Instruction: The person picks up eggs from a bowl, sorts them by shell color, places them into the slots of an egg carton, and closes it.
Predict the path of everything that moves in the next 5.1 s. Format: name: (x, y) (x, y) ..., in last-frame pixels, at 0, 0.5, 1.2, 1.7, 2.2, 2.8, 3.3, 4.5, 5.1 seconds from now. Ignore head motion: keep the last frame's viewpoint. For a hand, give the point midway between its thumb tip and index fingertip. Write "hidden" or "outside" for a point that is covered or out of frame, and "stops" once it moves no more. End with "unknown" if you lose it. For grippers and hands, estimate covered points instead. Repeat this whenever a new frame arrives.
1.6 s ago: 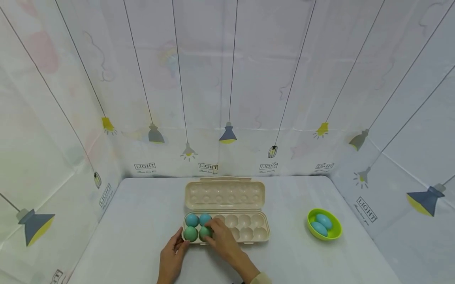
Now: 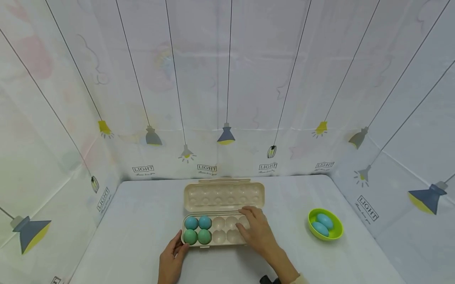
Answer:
blue egg: (325, 221) (325, 221) (325, 221) (324, 219) (322, 219) (322, 219) (325, 214) (279, 206) (242, 213)
right hand: (243, 216) (278, 207) (325, 210) (330, 215) (328, 215) (326, 215) (329, 210) (282, 202) (246, 210)

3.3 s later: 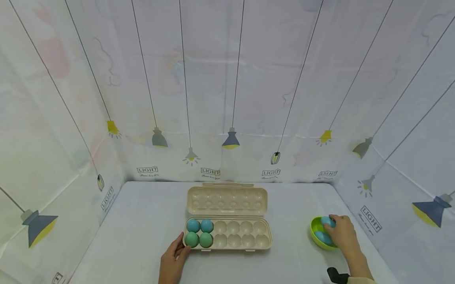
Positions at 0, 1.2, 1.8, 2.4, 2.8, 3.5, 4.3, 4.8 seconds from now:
blue egg: (328, 222) (282, 211) (244, 216) (222, 224) stops
right hand: (332, 218) (284, 207) (248, 214) (228, 222) (226, 223) (227, 224) (248, 216) (268, 213)

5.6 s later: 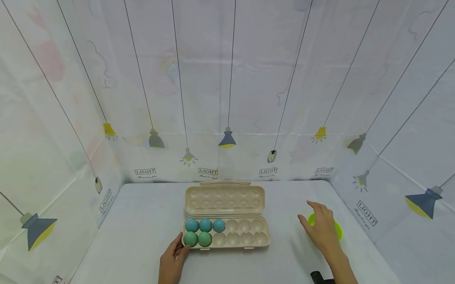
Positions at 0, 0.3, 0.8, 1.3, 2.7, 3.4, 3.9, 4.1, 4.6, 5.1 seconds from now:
blue egg: (319, 233) (319, 233) (319, 233) (320, 231) (320, 216) (284, 213) (248, 218) (237, 222) (222, 230) (219, 237)
right hand: (306, 208) (322, 212) (326, 221) (323, 226) (321, 212) (286, 209) (252, 216) (242, 219) (227, 229) (223, 234)

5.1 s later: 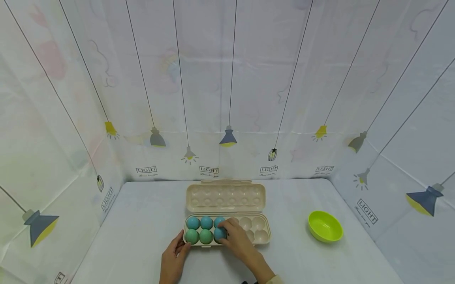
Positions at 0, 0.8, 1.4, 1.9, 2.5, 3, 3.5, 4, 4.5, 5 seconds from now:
blue egg: (220, 234) (220, 236) (220, 235) (220, 235) (220, 235) (220, 235) (220, 234) (220, 233) (230, 223) (233, 221)
right hand: (224, 231) (226, 233) (231, 221) (249, 191) (261, 180) (242, 199) (225, 227) (225, 229) (233, 219) (237, 218)

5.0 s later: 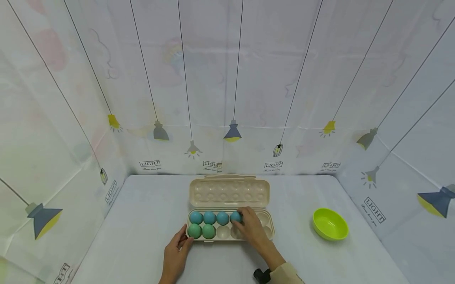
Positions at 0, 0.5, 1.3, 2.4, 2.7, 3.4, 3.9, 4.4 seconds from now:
beige egg carton with hinged lid: (230, 209) (230, 209) (230, 209) (229, 211) (229, 211) (230, 220) (230, 225) (230, 228)
left hand: (196, 228) (196, 228) (196, 228) (194, 179) (202, 177) (204, 196) (207, 218) (208, 226)
right hand: (240, 215) (240, 215) (262, 174) (266, 179) (265, 180) (268, 202) (265, 224) (263, 231)

